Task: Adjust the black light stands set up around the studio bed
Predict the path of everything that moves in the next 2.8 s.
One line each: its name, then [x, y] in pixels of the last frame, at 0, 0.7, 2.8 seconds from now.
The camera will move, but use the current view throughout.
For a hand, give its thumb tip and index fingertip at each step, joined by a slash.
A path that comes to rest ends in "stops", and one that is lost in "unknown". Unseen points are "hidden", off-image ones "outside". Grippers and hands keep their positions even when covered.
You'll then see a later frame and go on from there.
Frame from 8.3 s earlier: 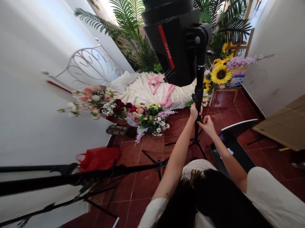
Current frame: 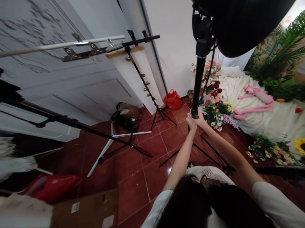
black light stand with reflector lamp and cable: [195, 111] [196, 100] [195, 102]
right hand: [186, 114]/[190, 109] [186, 94]/[190, 95] [196, 112]/[198, 111]

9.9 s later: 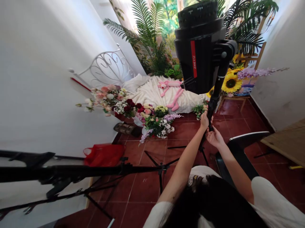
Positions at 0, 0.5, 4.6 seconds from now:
black light stand with red-striped LED light: [213, 101] [214, 102] [212, 114]

